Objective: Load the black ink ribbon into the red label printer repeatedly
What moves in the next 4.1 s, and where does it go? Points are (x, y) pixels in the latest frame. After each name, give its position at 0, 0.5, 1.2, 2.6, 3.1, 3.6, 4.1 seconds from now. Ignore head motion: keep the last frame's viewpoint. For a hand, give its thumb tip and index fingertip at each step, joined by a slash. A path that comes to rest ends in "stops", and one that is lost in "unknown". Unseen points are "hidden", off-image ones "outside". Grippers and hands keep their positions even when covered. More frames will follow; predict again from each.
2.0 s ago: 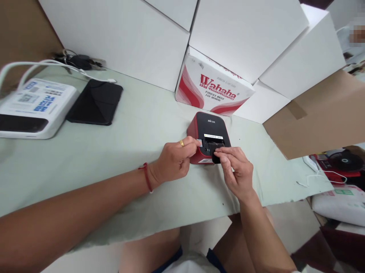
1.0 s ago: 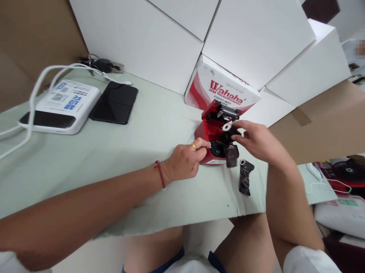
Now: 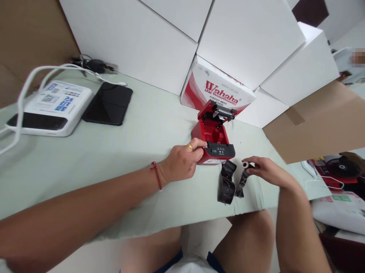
black ink ribbon roll: (245, 174) (220, 144) (217, 145) (218, 150) (216, 150) (219, 148) (217, 146)
left hand: (190, 160)/(198, 160) (191, 160)/(200, 159) (192, 160)/(200, 159) (202, 158)/(215, 156) (195, 156)/(210, 151) (192, 154)/(207, 148) (195, 158)/(206, 152)
right hand: (247, 168)/(241, 162) (219, 137)/(211, 134) (213, 136)/(208, 138) (224, 140)/(214, 142) (224, 154)/(214, 149) (223, 166)/(214, 160) (214, 140)/(207, 138)

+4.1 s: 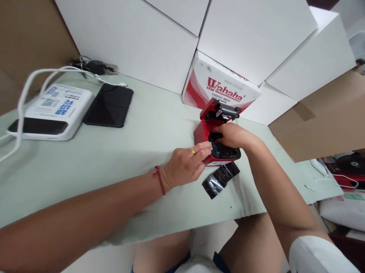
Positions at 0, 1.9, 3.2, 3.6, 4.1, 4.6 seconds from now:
black ink ribbon roll: (221, 179) hidden (227, 154) stops
black ink ribbon roll: (221, 146) (247, 180) stops
left hand: (199, 159)/(210, 153) (200, 160)/(202, 165) (194, 154)/(212, 134) (195, 158)/(214, 141) (194, 160)/(214, 148) (197, 157)/(210, 155)

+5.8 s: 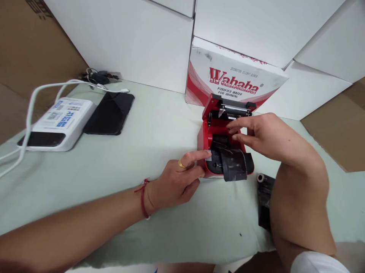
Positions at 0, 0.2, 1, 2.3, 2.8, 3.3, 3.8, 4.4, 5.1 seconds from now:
black ink ribbon roll: (230, 158) (229, 160) (252, 145) (240, 193) stops
black ink ribbon roll: (265, 197) (265, 197) (265, 197) (239, 152) (231, 154) (226, 158) (228, 161) (229, 160) (226, 157)
left hand: (192, 173)/(201, 180) (192, 173)/(200, 179) (192, 171)/(200, 178) (193, 173)/(198, 180) (193, 173)/(199, 179) (193, 174)/(207, 170) (204, 190)/(223, 187) (196, 177)/(209, 168) (191, 171)/(203, 169)
right hand: (238, 135)/(223, 132) (226, 137)/(220, 137) (266, 134)/(256, 129) (245, 141)/(232, 135) (223, 140)/(214, 139) (244, 108)/(236, 105) (239, 121)/(228, 114) (236, 146)/(234, 153) unknown

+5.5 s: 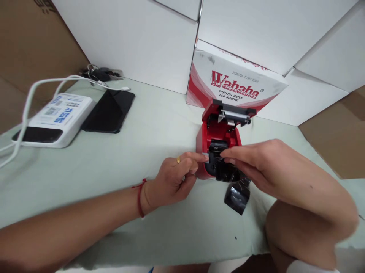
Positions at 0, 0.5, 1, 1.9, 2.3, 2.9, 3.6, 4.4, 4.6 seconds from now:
black ink ribbon roll: (238, 195) (238, 195) (238, 195) (238, 195) (237, 194) (234, 179) (231, 161) (236, 167) (236, 167)
black ink ribbon roll: (223, 159) (229, 158) (258, 148) (248, 148) stops
left hand: (188, 172)/(190, 181) (190, 174)/(194, 184) (190, 175)/(193, 185) (189, 175)/(191, 185) (190, 174)/(192, 184) (190, 175)/(194, 183) (191, 175)/(195, 183) (189, 172)/(199, 175) (187, 172)/(193, 179)
right hand: (235, 157)/(221, 159) (223, 144)/(218, 144) (268, 134)/(261, 130) (251, 168)/(245, 163) (252, 178)/(246, 170) unknown

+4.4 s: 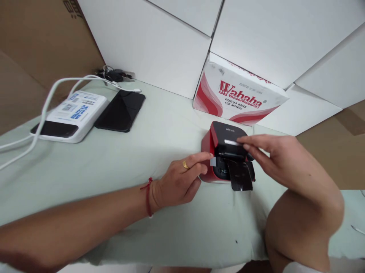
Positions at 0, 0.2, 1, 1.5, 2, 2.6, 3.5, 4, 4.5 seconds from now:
black ink ribbon roll: (240, 174) (240, 174) (240, 174) (240, 174) (240, 174) (237, 168) (265, 201) stops
black ink ribbon roll: (252, 155) (252, 155) (252, 155) (252, 155) (252, 155) (250, 154) (248, 152) (248, 149) (268, 181)
left hand: (195, 174)/(205, 177) (194, 173)/(200, 180) (196, 175)/(201, 184) (192, 176)/(196, 187) stops
right hand: (245, 144)/(234, 142) (244, 158)/(236, 162) (246, 154)/(236, 160) (269, 138)/(261, 145) (248, 149)/(242, 154) (227, 152)/(219, 146) (250, 155)/(247, 152) (249, 153)/(244, 148) (264, 161)/(253, 149)

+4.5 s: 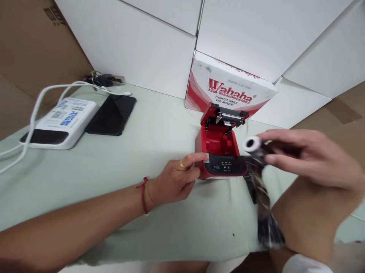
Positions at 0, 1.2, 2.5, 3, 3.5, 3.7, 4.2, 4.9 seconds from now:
black ink ribbon roll: (258, 173) (221, 158) (225, 162) (222, 161) (221, 158) (220, 156) (227, 160) (246, 147)
left hand: (188, 174)/(189, 185) (191, 174)/(193, 184) (190, 174)/(194, 184) (187, 174)/(192, 184) (186, 177)/(188, 185) (187, 178)/(191, 184) (191, 176)/(196, 182) (189, 174)/(195, 181)
right hand: (252, 154)/(243, 143) (232, 167)/(219, 164) (233, 150)/(233, 159) (234, 162)/(225, 167) unknown

